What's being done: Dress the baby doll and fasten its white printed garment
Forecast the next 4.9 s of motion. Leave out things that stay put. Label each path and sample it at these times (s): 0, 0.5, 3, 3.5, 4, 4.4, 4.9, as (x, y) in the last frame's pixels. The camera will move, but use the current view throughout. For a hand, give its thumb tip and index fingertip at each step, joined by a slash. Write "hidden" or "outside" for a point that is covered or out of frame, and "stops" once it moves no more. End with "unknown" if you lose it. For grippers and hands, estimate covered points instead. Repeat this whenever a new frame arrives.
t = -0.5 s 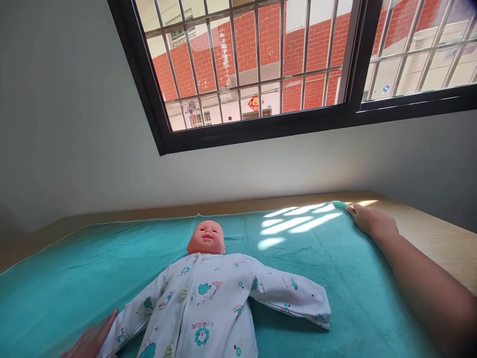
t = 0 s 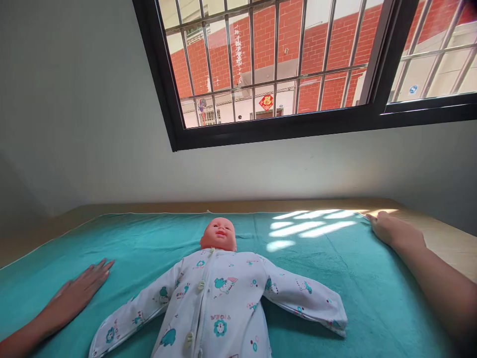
white printed baby jacket: (216, 301) (216, 301) (216, 301) (212, 320) (219, 293) (222, 298) (218, 310)
teal blanket: (190, 303) outside stops
right hand: (368, 215)/(376, 223) (338, 248)/(337, 238) (247, 268)/(250, 274) (204, 260)/(207, 260) (213, 243)/(216, 252) (219, 247)/(225, 251) (213, 249)/(219, 254)

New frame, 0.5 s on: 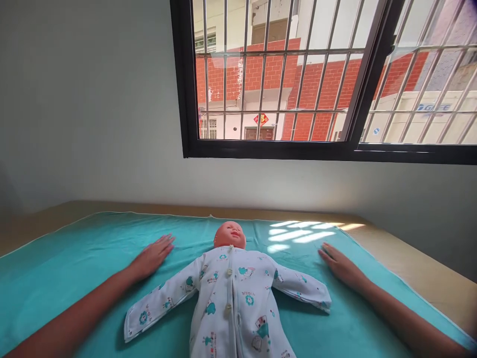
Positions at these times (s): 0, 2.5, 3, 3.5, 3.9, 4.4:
white printed baby jacket: (233, 298) (233, 298) (227, 307) (233, 284) (236, 288) (234, 297)
left hand: (176, 246)/(179, 237) (191, 249)/(194, 248) (233, 247)/(233, 256) (236, 241)/(232, 248) (239, 245)/(236, 249) (235, 248)/(236, 246)
right hand: (322, 252)/(320, 245) (263, 260)/(263, 266) (224, 255)/(223, 256) (229, 241)/(233, 249) (236, 245)/(241, 248) (234, 245)/(236, 250)

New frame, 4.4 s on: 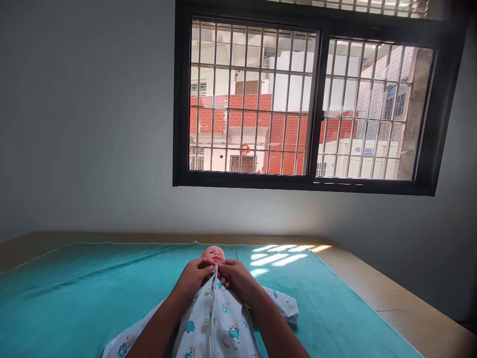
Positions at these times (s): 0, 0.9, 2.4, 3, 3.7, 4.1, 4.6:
white printed baby jacket: (214, 318) (214, 321) (214, 331) stops
left hand: (215, 268)/(217, 268) (215, 272)/(218, 267) (215, 273)/(214, 273) (215, 270)/(215, 274) (219, 273)/(217, 280) (215, 264)/(216, 268) (214, 265)/(214, 267)
right hand: (215, 265)/(217, 271) (211, 276)/(215, 270) (217, 275)/(220, 277) (216, 276)/(221, 274) (213, 274)/(219, 277) (214, 269)/(216, 270) (216, 272)/(217, 270)

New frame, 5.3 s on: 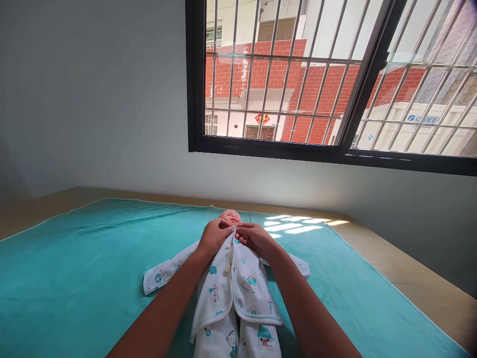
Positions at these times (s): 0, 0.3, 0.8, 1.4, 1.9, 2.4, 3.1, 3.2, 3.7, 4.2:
left hand: (233, 228)/(233, 229) (233, 229)/(232, 228) (232, 225)/(228, 225) (230, 229)/(225, 223) (228, 230)/(225, 223) (230, 228)/(225, 223) (230, 228)/(225, 224) (231, 227)/(227, 225) (224, 237)/(226, 238) (228, 250)/(231, 248)
right hand: (234, 229)/(234, 230) (232, 233)/(233, 231) (231, 232)/(229, 230) (228, 232)/(231, 230) (228, 230)/(233, 230) (231, 229)/(233, 235) (229, 231)/(233, 230) (229, 232)/(232, 228) (231, 238)/(235, 242) (237, 252)/(236, 257)

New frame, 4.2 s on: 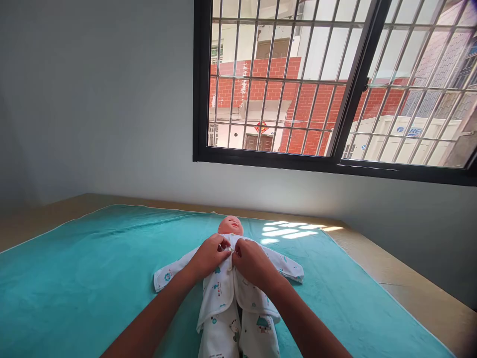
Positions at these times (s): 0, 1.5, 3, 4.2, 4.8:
left hand: (230, 251)/(232, 249) (232, 247)/(231, 251) (230, 264)/(228, 267) (231, 271)/(226, 272) (236, 273)/(232, 275)
right hand: (238, 253)/(237, 257) (234, 251)/(235, 251) (227, 256)/(239, 267) (243, 275)/(245, 281) (235, 264)/(238, 277)

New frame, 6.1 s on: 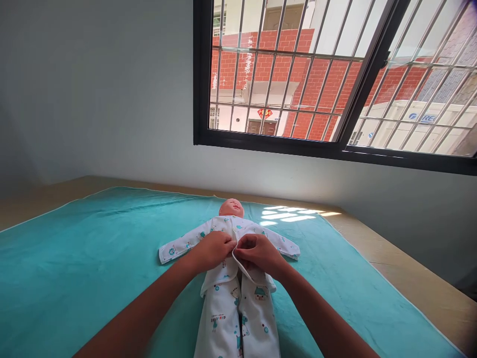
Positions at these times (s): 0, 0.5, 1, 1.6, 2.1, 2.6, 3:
left hand: (236, 241)/(227, 255) (232, 245)/(226, 257) (233, 244)/(225, 255) (236, 246)/(229, 255) (234, 263)/(225, 264) (219, 275)/(222, 283) (185, 322)/(181, 335)
right hand: (234, 251)/(239, 252) (234, 252)/(238, 254) (235, 246)/(239, 252) (236, 246)/(239, 248) (239, 243)/(242, 247) (255, 273)/(253, 280) (271, 313)/(268, 326)

